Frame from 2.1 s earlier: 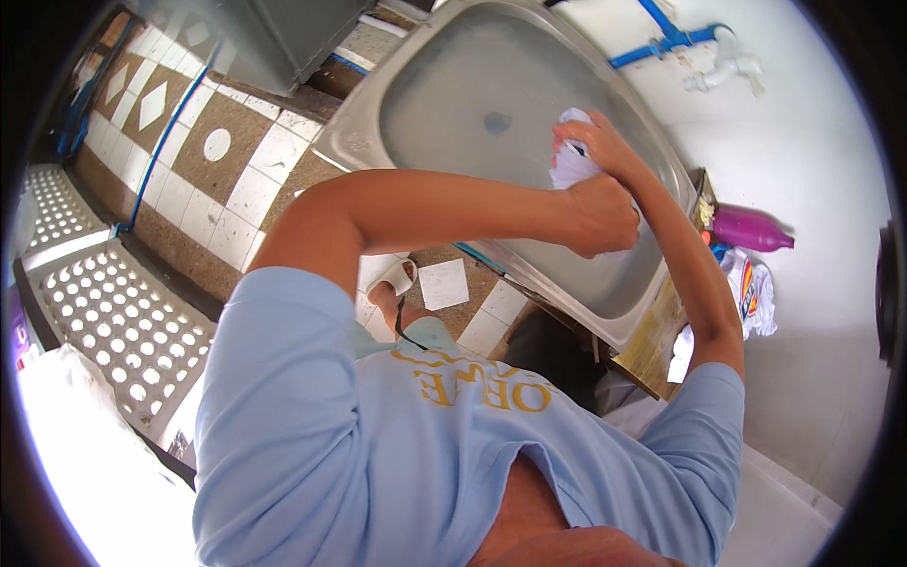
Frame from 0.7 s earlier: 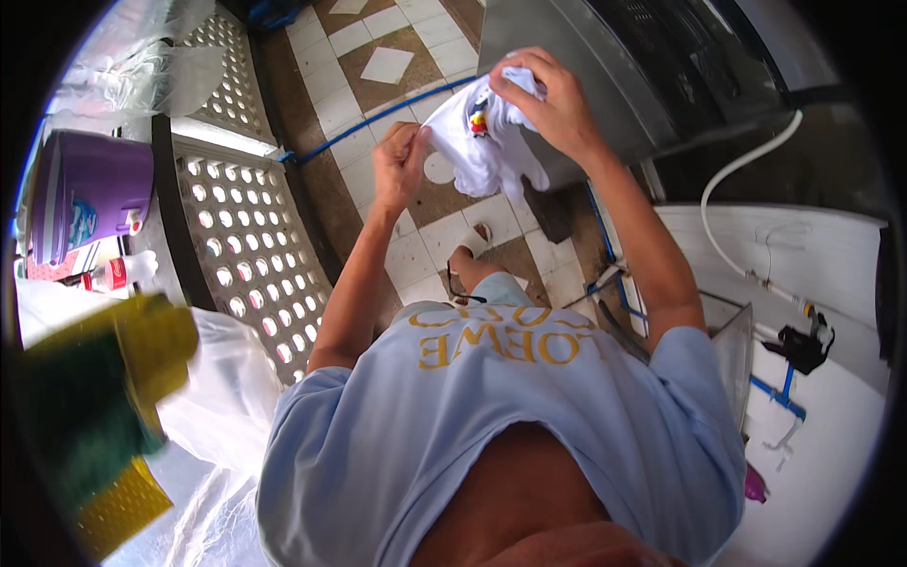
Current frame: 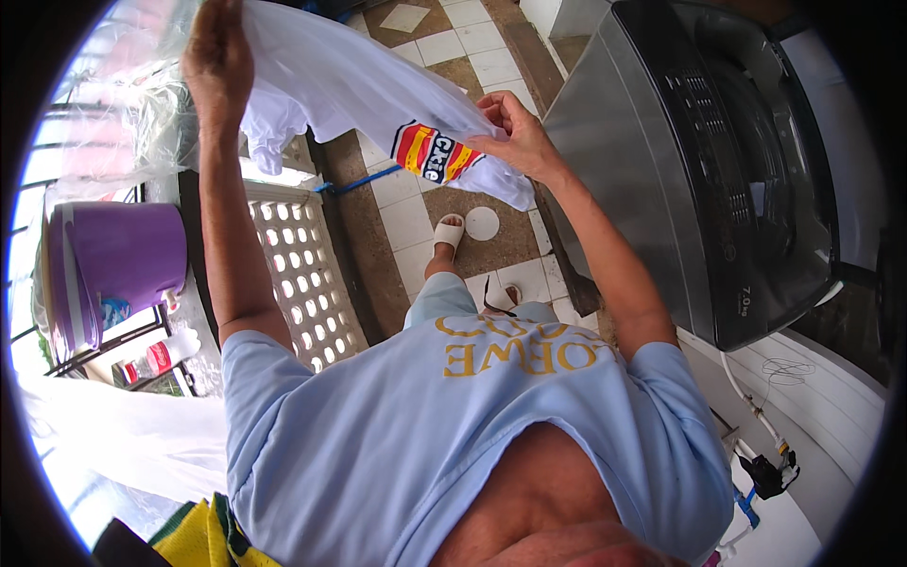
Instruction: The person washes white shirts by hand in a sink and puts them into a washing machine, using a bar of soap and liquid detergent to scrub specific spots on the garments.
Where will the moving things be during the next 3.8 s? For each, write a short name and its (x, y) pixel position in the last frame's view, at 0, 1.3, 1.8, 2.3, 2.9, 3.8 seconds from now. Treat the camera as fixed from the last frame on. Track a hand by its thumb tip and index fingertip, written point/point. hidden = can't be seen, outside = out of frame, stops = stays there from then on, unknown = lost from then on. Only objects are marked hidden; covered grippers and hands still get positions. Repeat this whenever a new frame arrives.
white T-shirt with Dickies logo: (371, 106) outside hidden hidden hidden hidden
left hand: (239, 6)/(244, 3) outside unknown
right hand: (468, 143)/(477, 112) outside unknown

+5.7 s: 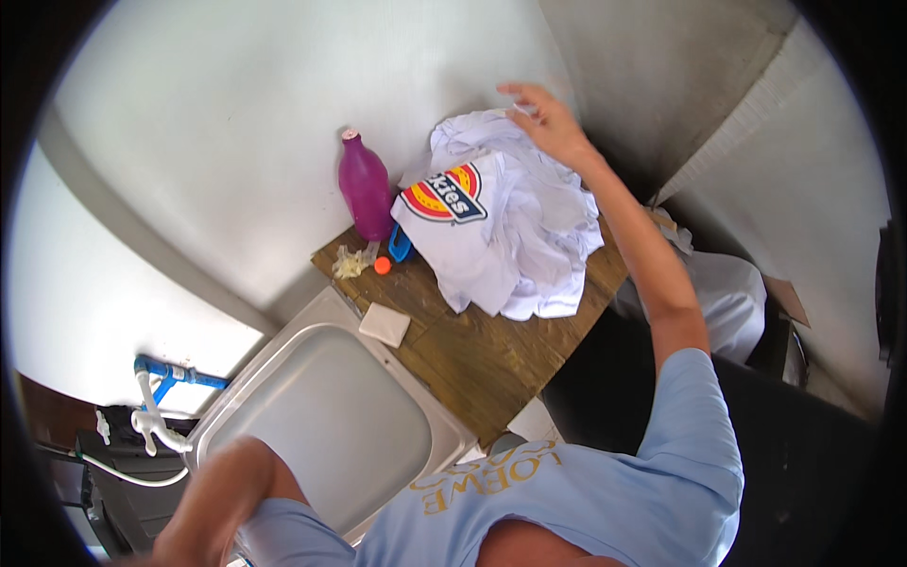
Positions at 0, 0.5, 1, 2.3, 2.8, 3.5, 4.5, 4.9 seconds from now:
white T-shirt with Dickies logo: (536, 184) (502, 109) (542, 144) (621, 465) (637, 467) (627, 476) (587, 535) (560, 512)
right hand: (511, 111)/(504, 88) (530, 24)/(527, 12) unknown

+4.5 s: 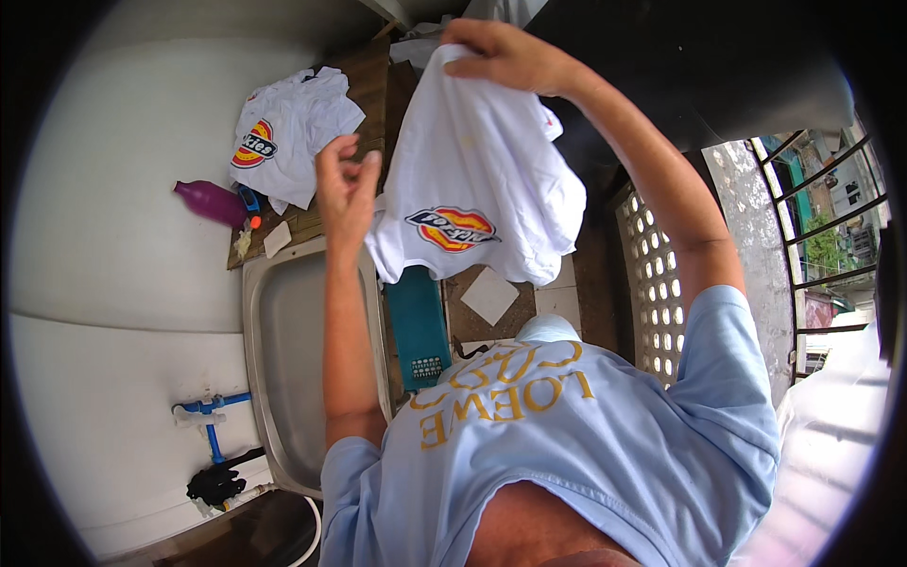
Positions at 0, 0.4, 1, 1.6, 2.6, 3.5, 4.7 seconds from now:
white T-shirt with Dickies logo: (479, 177) (462, 192) (414, 187) (403, 155) (455, 143) (363, 247) (284, 227)
left hand: (377, 156)/(356, 138) (377, 130)/(390, 114) (414, 206)/(390, 194) (309, 182)/(310, 175) (435, 132)/(385, 100) (278, 235)/(273, 233) (213, 240)/(209, 219)
right hand: (451, 68)/(441, 52) (441, 160)/(433, 132) (327, 80)/(322, 85) (347, 18)/(346, 21) (406, 111)/(393, 121) (350, 180)/(342, 184) (260, 133)/(258, 141)

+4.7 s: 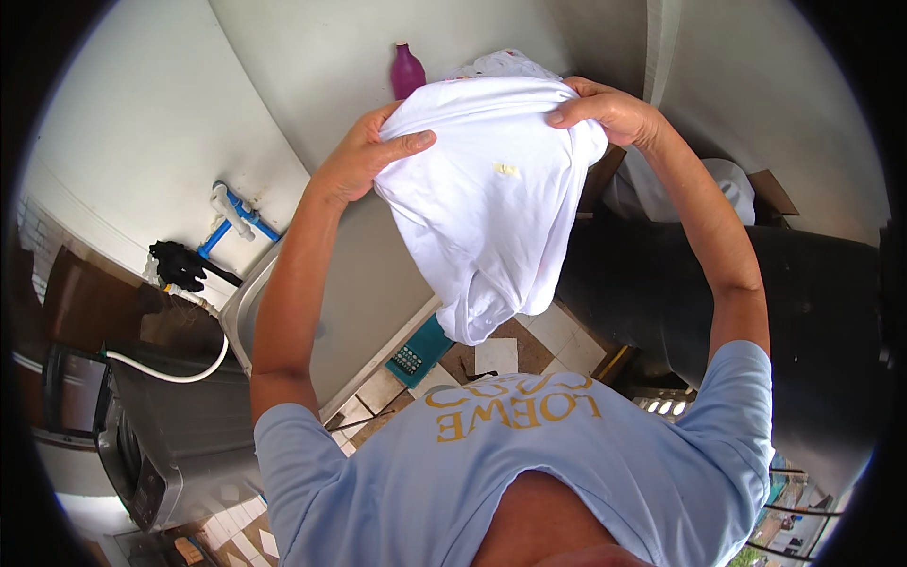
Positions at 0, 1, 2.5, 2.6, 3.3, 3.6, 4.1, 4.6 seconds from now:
white T-shirt with Dickies logo: (486, 191) (270, 186) (345, 262) (343, 258) (343, 274) (340, 269) (335, 264) (333, 277)
left hand: (436, 137)/(438, 113) (229, 81)/(227, 58) (320, 270)/(323, 263) (316, 267)/(320, 260) (353, 253)/(359, 242) (354, 247)/(344, 237) (345, 245)/(325, 238) (340, 262)/(316, 253)
right hand: (552, 121)/(528, 113) (321, 16)/(319, 15) (345, 222)/(334, 225) (341, 217)/(330, 221) (376, 168)/(369, 152) (414, 134)/(424, 108) (401, 101)/(432, 70) (394, 96)/(415, 69)

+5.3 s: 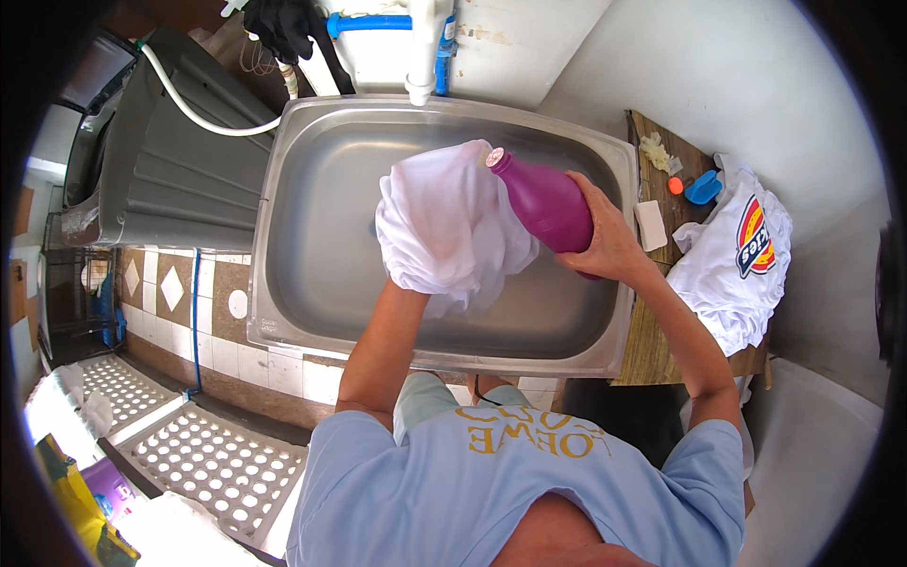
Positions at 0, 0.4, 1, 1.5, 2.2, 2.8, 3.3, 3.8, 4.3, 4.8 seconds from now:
white T-shirt with Dickies logo: (448, 227) (431, 225) (437, 225) (474, 217) (447, 216) (396, 228) (402, 224) (413, 244) stops
white T-shirt with Dickies logo: (737, 258) (737, 258) (737, 258) (737, 258) (737, 258) (737, 258) (737, 258) (737, 258) (774, 274) (789, 393)
purple detergent bottle: (546, 204) (548, 204) (552, 204) (548, 206) (717, 136) stops
left hand: (478, 206)/(462, 162) (476, 192)/(477, 156) (499, 211)/(491, 176) (497, 191)/(500, 145) (425, 196)/(409, 161) (346, 216)/(338, 179) (311, 184)/(312, 169) (499, 221)/(496, 209) (722, 261)/(731, 241) (758, 332)/(776, 308)

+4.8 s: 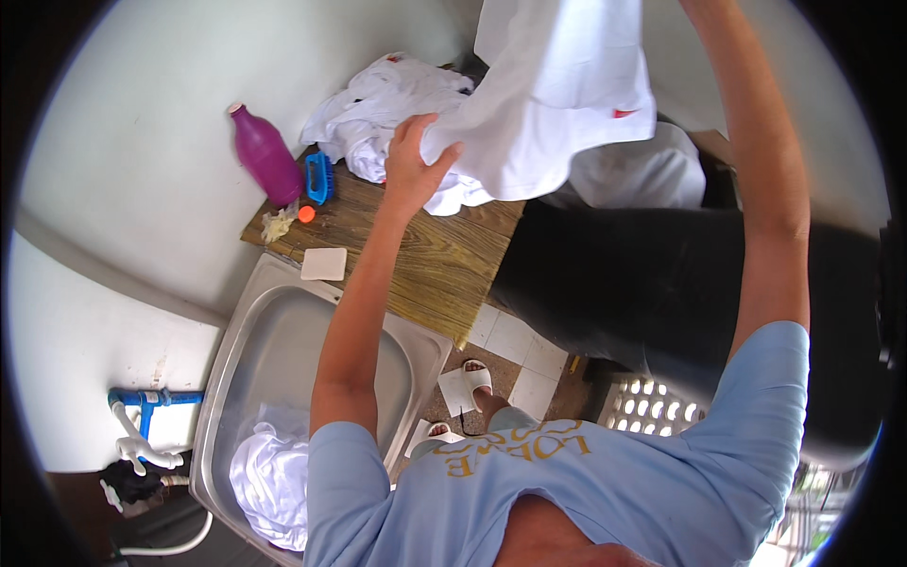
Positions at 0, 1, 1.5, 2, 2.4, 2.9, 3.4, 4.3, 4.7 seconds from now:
white T-shirt with Dickies logo: (553, 99) (666, 378) (659, 425) (673, 473) (657, 445) (650, 413) (631, 394) (540, 413) (524, 405)
left hand: (456, 147)/(435, 117) (811, 240)/(808, 240) (617, 234)/(624, 224) (634, 469)/(636, 420) (601, 350)/(607, 338) (688, 302)/(674, 281) (704, 216)/(680, 212) (550, 303)/(553, 299) (527, 310)/(529, 308)

